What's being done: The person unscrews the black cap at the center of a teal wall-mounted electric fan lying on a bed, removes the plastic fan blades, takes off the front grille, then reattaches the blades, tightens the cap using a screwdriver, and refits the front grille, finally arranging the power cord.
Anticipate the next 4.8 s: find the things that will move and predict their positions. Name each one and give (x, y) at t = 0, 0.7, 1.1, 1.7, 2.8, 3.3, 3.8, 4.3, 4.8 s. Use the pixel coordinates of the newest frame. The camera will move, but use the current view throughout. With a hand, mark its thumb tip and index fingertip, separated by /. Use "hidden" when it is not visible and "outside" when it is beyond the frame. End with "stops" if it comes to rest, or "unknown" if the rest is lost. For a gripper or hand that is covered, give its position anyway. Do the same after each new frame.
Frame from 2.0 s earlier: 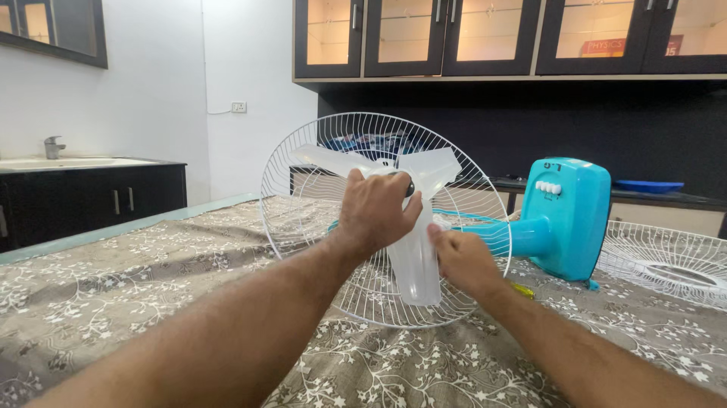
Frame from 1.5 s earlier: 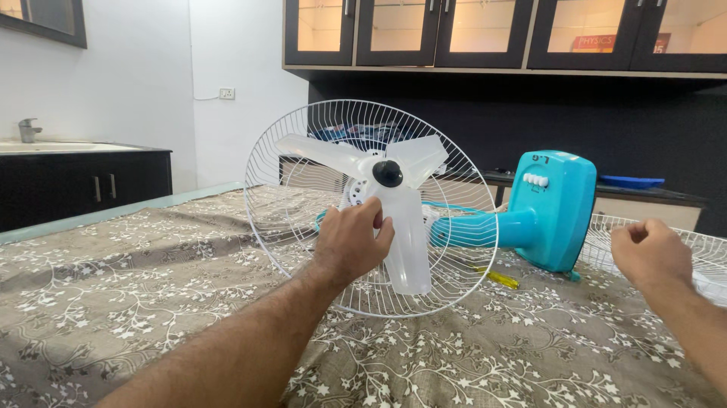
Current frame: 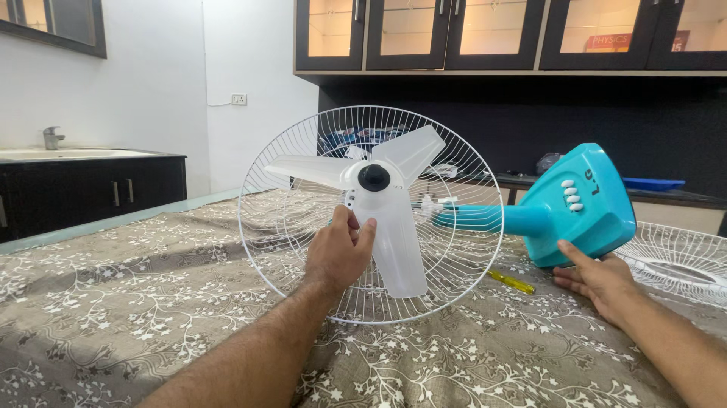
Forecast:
teal electric fan with white grille and blades: (407, 211) (401, 209) (391, 201) (400, 206) (403, 212) (406, 205) (401, 190) (393, 193) (395, 205)
left hand: (371, 224)/(358, 230) (325, 222)/(298, 214) (347, 227)/(322, 209) (366, 236)/(346, 207) (271, 248)/(241, 240) (268, 180)/(273, 191) (274, 123)/(268, 136) (275, 121)/(273, 146) (307, 187)/(309, 194)
right hand: (563, 247)/(578, 251) (564, 220)/(577, 224) (557, 190)/(568, 193) (559, 221)/(570, 219) (557, 234)/(576, 242) (567, 203)/(582, 201) (578, 160)/(606, 159) (577, 154)/(619, 152) (563, 184)/(610, 178)

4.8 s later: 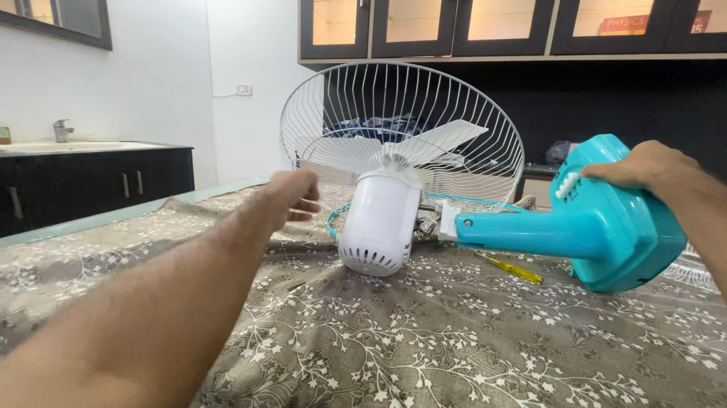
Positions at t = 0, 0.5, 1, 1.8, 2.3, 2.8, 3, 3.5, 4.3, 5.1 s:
teal electric fan with white grille and blades: (407, 202) (411, 207) (414, 209) (424, 207) (424, 208) (431, 209) (431, 208) (422, 209) (427, 206) (426, 203)
left hand: (314, 184)/(316, 192) (397, 202)/(370, 219) (399, 199)/(368, 217) (411, 199)/(378, 223) (410, 199)/(380, 220) (422, 199)/(390, 216) (420, 198)/(392, 213) (405, 196)/(383, 220) (417, 217)/(398, 198) (420, 258)/(364, 227)
right hand: (588, 178)/(640, 171) (492, 232)/(508, 271) (505, 209)/(488, 226) (488, 207)/(472, 217) (490, 214)/(469, 225) (507, 206)/(474, 229) (500, 208)/(474, 228) (480, 226)/(470, 230) (488, 220)/(469, 225) (504, 216)/(471, 233)

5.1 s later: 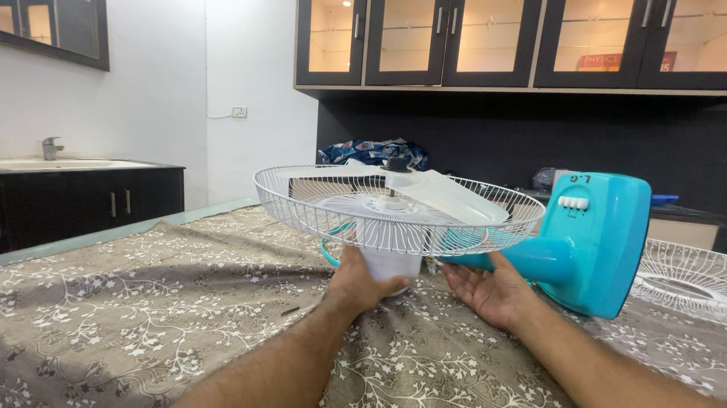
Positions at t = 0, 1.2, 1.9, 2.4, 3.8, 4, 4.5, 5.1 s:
teal electric fan with white grille and blades: (413, 227) (413, 233) (411, 233) (421, 231) (423, 246) (424, 246) (424, 241) (430, 239)
left hand: (407, 279)/(354, 249) (379, 260)/(362, 247) (412, 266)/(363, 233) (416, 235)/(376, 215) (231, 151)/(223, 156) (367, 184)/(351, 170) (399, 213)/(385, 189) (406, 214)/(400, 191)
right hand: (487, 241)/(457, 256) (465, 262)/(455, 278) (520, 234)/(492, 269) (515, 234)/(490, 245) (538, 231)/(513, 268) (527, 200)/(526, 203) (426, 258)/(439, 210) (431, 257)/(444, 208)

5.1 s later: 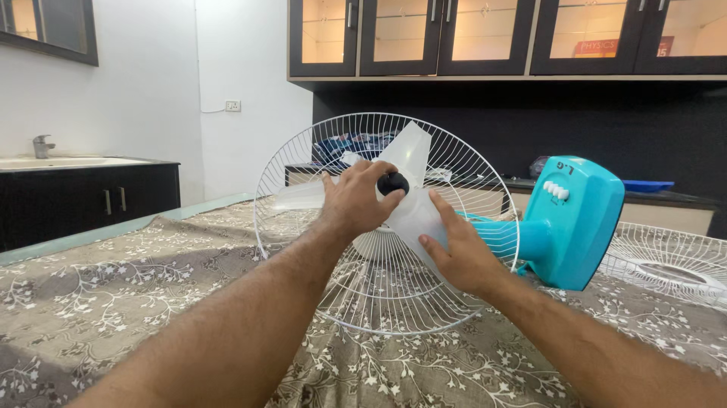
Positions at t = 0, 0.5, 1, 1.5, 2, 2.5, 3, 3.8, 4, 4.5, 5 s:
teal electric fan with white grille and blades: (420, 221) (421, 221) (421, 218) (420, 219) (421, 221) (423, 218) (422, 220) (396, 216) (384, 216) (386, 213) (389, 212)
left hand: (397, 196)/(390, 174) (402, 190)/(394, 174) (406, 188)/(391, 176) (405, 194)/(393, 180) (406, 194)/(392, 182) (408, 195)/(395, 180) (403, 194)/(395, 177) (379, 192)/(374, 175) (367, 192)/(362, 175) (369, 190)/(360, 174) (372, 188)/(366, 173)
right hand: (421, 238)/(433, 190) (434, 236)/(441, 213) (434, 236)/(439, 219) (434, 238)/(438, 221) (435, 239)/(438, 225) (464, 220)/(468, 214) (520, 241)/(515, 263) (472, 232)/(464, 234) (459, 231)/(452, 233) (430, 195)/(437, 185) (418, 215)/(419, 215)

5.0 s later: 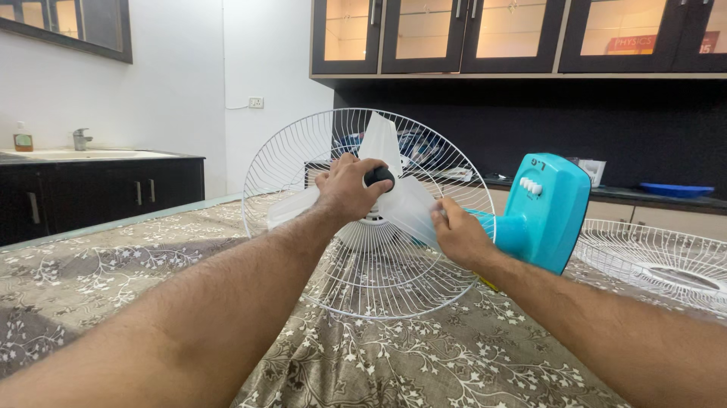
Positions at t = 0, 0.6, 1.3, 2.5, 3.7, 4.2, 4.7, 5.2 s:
yellow-handled screwdriver: (487, 282) (487, 282) (487, 282) (487, 282) (479, 266) (497, 245) (508, 226) (487, 225)
left hand: (389, 186)/(383, 172) (393, 185)/(377, 171) (386, 187)/(374, 174) (380, 187)/(374, 171) (377, 187)/(371, 173) stops
right hand: (434, 214)/(435, 214) (433, 216)/(435, 215) (429, 218)/(429, 214) (439, 207)/(437, 198) (481, 271)/(487, 272) (497, 252)/(518, 280) (491, 227)/(489, 250) (458, 233)/(470, 239)

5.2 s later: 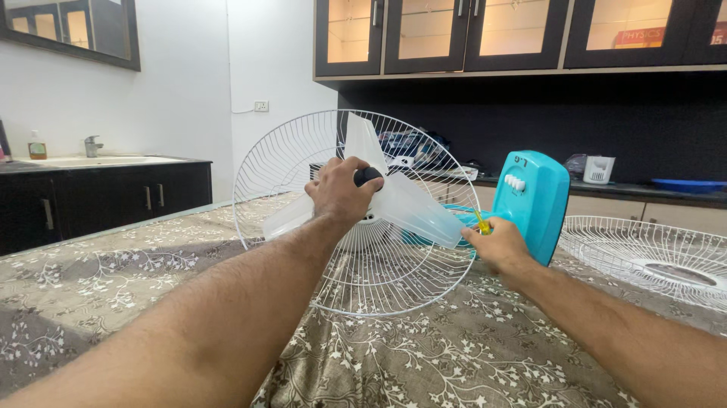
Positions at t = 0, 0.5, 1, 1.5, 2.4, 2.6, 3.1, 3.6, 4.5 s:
yellow-handled screwdriver: (483, 224) (473, 226) (434, 212) (429, 210) (438, 210) (473, 192) (609, 190) (561, 225) (503, 281)
left hand: (380, 183)/(368, 173) (378, 183)/(369, 172) (382, 186)/(371, 168) (386, 180)/(371, 173) (389, 181)/(374, 173) (384, 183)/(366, 157) (392, 198)/(395, 182) (439, 292)/(419, 289) (430, 289)/(420, 283)
right hand: (461, 231)/(474, 237) (459, 235)/(481, 227) (422, 222)/(438, 201) (418, 220)/(439, 216) (427, 217)/(444, 209) (458, 197)/(461, 200) (589, 202)/(614, 215) (545, 234)/(559, 240) (486, 295)/(494, 286)

